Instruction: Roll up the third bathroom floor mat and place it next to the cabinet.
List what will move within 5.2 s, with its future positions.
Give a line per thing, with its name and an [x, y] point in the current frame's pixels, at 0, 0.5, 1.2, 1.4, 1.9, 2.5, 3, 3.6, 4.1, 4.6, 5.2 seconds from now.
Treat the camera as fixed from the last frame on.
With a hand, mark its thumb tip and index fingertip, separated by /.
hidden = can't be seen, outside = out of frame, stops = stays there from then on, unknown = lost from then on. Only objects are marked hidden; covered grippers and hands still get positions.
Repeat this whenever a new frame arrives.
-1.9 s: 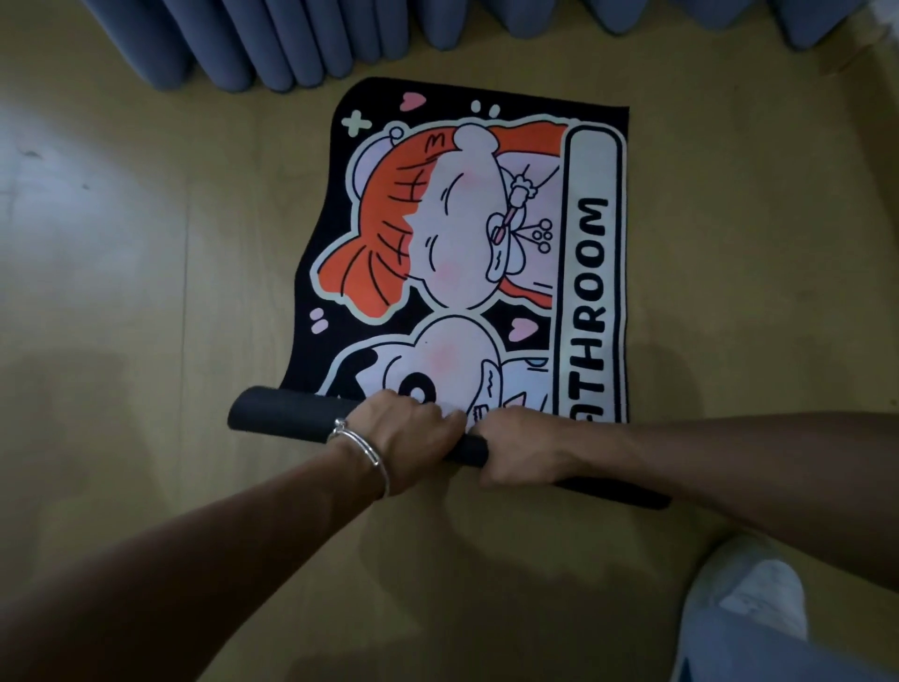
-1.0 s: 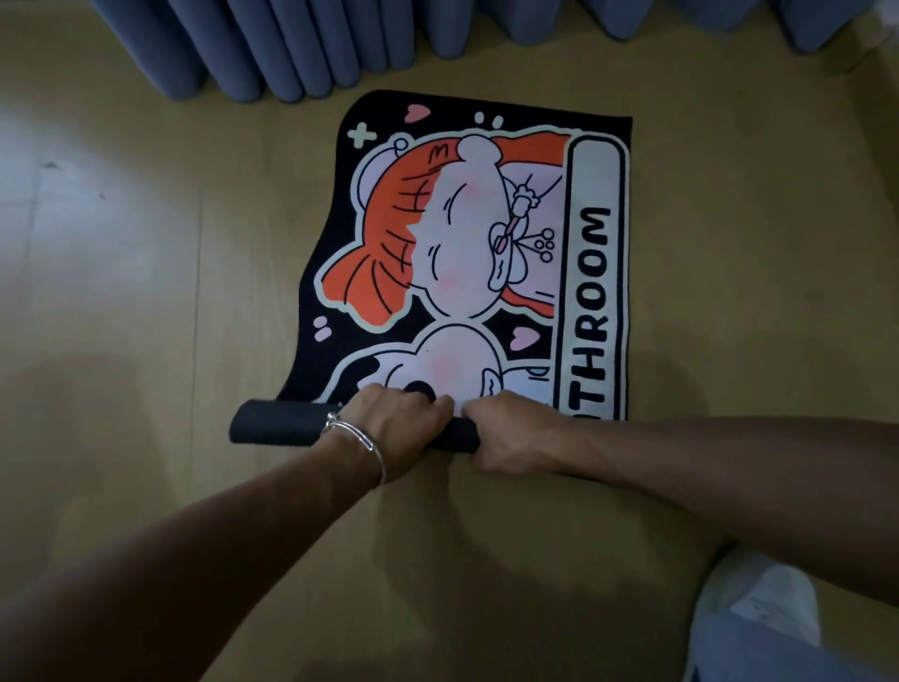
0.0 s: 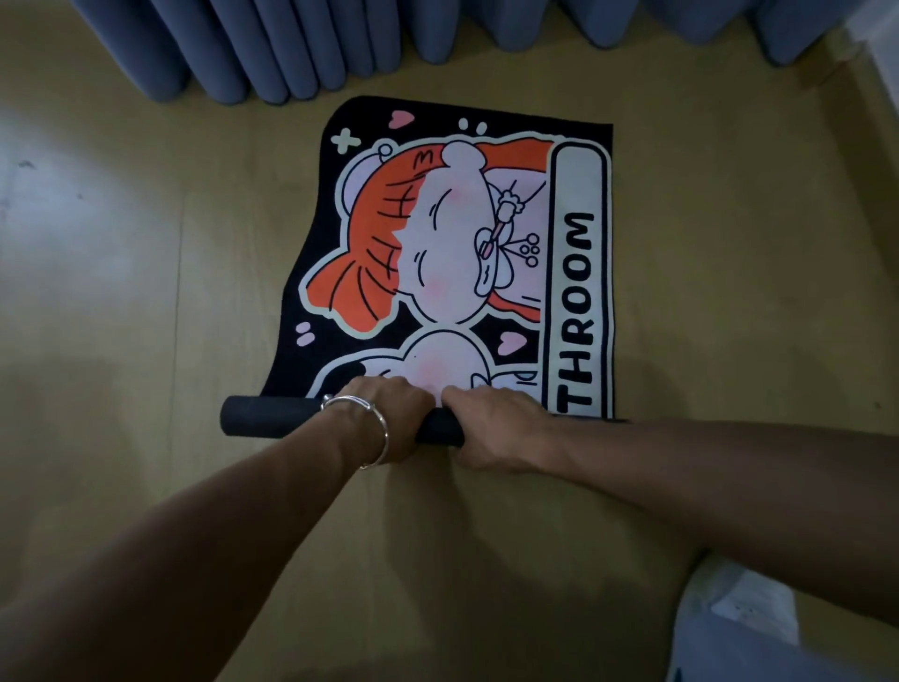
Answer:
left hand: [418, 419]/[425, 404] [425, 432]/[438, 408] [444, 438]/[446, 411] [457, 425]/[456, 394] [464, 438]/[460, 407] [455, 412]/[461, 376] [452, 398]/[466, 368] [443, 394]/[470, 355] [437, 383]/[460, 345] [439, 376]/[455, 334] [417, 381]/[429, 352]
right hand: [458, 446]/[449, 415] [464, 451]/[454, 422] [476, 451]/[469, 416] [481, 454]/[468, 425] [478, 444]/[464, 410] [479, 428]/[467, 394] [482, 401]/[469, 370] [475, 394]/[478, 366] [482, 382]/[470, 348] [480, 379]/[466, 341] [478, 369]/[474, 338]

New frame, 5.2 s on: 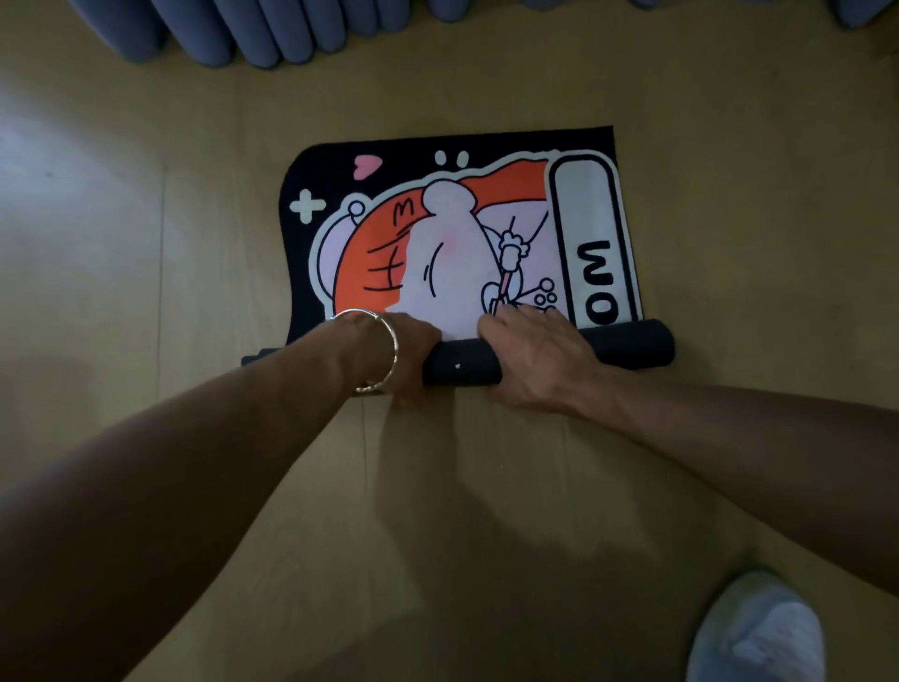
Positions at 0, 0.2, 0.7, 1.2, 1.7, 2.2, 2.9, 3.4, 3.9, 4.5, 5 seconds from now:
black cartoon bathroom mat: [458, 264] [455, 267] [450, 269] [451, 267] [453, 267] [452, 270] [452, 277] [457, 274] [455, 305] [438, 321] [435, 322]
left hand: [421, 391]/[435, 356] [421, 409]/[436, 375] [421, 391]/[423, 366] [422, 390]/[418, 367] [454, 385]/[457, 322] [438, 372]/[445, 333] [439, 394]/[447, 346] [442, 399]/[449, 353] [447, 418]/[459, 367] [432, 397]/[442, 358] [418, 409]/[429, 368]
right hand: [488, 379]/[485, 345] [482, 396]/[475, 354] [472, 367]/[452, 329] [463, 357]/[443, 307] [468, 378]/[463, 346] [466, 387]/[451, 350] [441, 331]/[400, 248] [398, 306]/[375, 258] [397, 304]/[371, 245] [344, 271]/[327, 242] [342, 254]/[301, 168]

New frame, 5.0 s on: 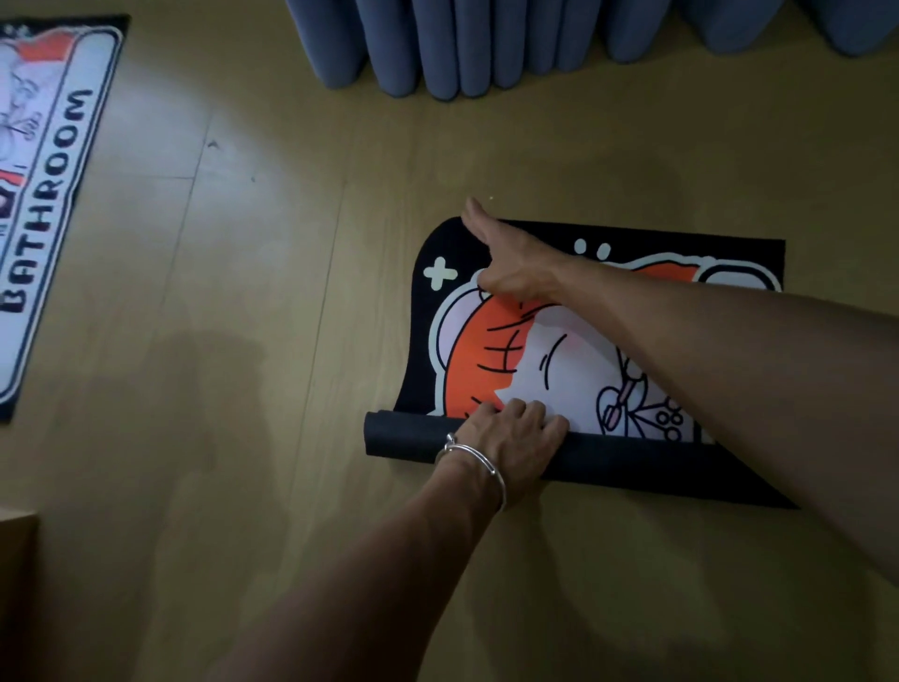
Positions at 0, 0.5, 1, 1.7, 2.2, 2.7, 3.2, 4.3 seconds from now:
black cartoon bathroom mat: [579, 360] [595, 350] [612, 357] [606, 367] [619, 370] [598, 386] [599, 392] [579, 418]
left hand: [549, 445]/[565, 405] [544, 434]/[559, 396] [550, 439]/[576, 393] [555, 438]/[570, 398] [573, 432]/[589, 375] [557, 434]/[564, 385] [561, 413]/[574, 351] [548, 428]/[550, 368]
right hand: [494, 280]/[468, 195] [504, 323]/[517, 343] [592, 464]/[581, 416] [595, 450]/[576, 399] [605, 448]/[588, 401] [585, 443]/[577, 395] [580, 430]/[572, 379] [562, 443]/[547, 374]

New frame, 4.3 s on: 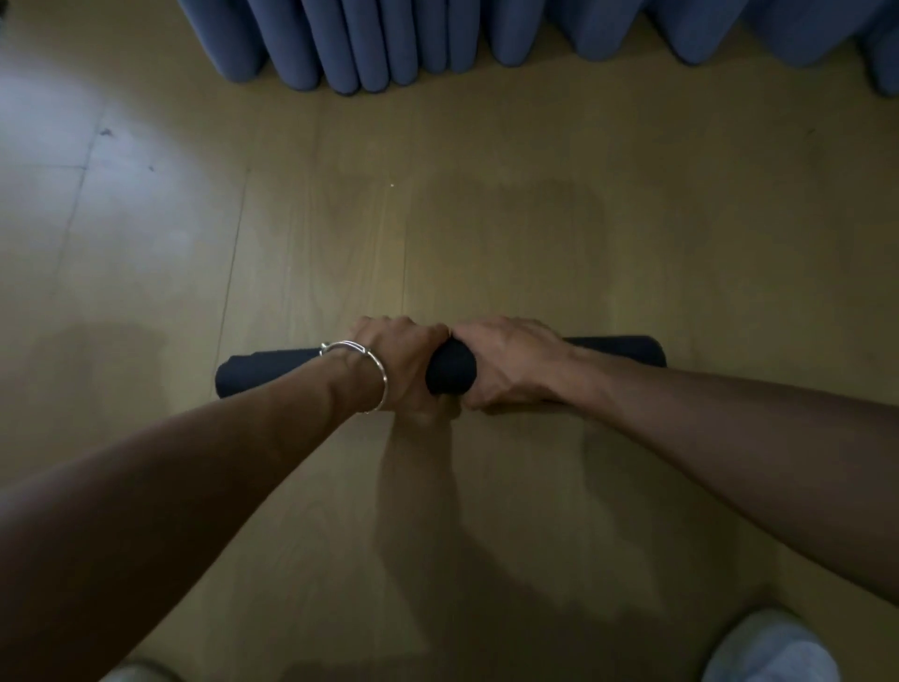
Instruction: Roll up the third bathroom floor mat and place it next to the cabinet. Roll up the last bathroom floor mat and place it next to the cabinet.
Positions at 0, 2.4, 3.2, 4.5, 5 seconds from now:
black cartoon bathroom mat: [449, 366] outside outside hidden hidden
left hand: [445, 391]/[448, 337] outside [701, 206]/[710, 162] unknown
right hand: [458, 403]/[446, 344] outside [712, 198]/[711, 171] outside outside

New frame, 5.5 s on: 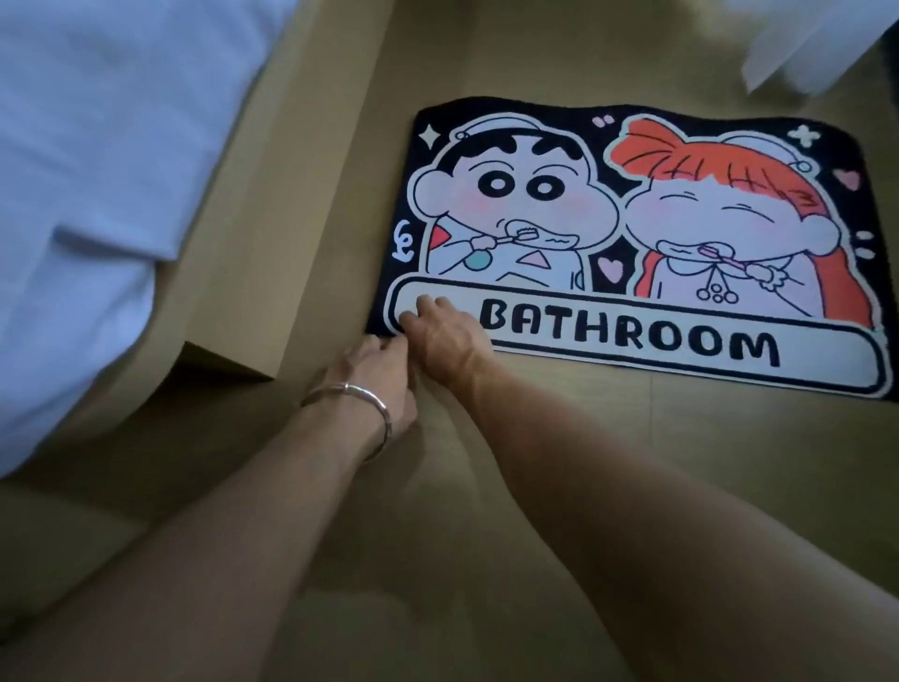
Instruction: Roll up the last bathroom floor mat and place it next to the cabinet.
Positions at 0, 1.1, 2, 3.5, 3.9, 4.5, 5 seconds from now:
black cartoon bathroom mat: [632, 246] [614, 278] [588, 368] [501, 409] [502, 411] [502, 402] [513, 395]
left hand: [397, 387]/[395, 346] [371, 385]/[420, 300] [532, 541]/[572, 519] [495, 565]/[494, 546] [474, 570]/[488, 542] [483, 551]/[495, 528] [482, 524]/[494, 505]
right hand: [419, 334]/[404, 311] [454, 392]/[454, 378] [611, 473]/[621, 468] [518, 575]/[527, 556] [529, 591]/[527, 551] [521, 583]/[512, 553] [524, 560]/[518, 530]

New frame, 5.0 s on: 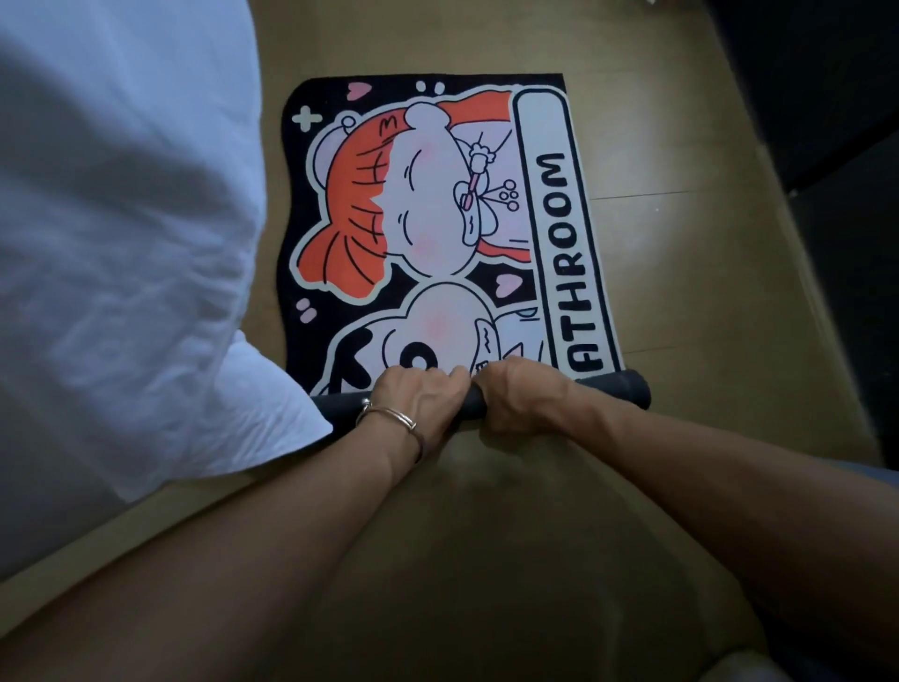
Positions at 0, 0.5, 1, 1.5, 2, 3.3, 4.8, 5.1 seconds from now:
black cartoon bathroom mat: [442, 253] [447, 247] [461, 261] [468, 256] [467, 263] [476, 279] [483, 322] [475, 328]
left hand: [446, 390]/[452, 374] [446, 402]/[452, 381] [464, 395]/[470, 363] [463, 384]/[476, 355] [467, 408]/[479, 376] [486, 404]/[492, 360] [490, 440]/[494, 384] [483, 443]/[490, 384]
right hand: [488, 409]/[478, 393] [478, 402]/[469, 376] [497, 408]/[486, 387] [500, 398]/[494, 374] [501, 402]/[494, 379] [524, 415]/[508, 380] [520, 437]/[500, 392] [511, 431]/[497, 381]

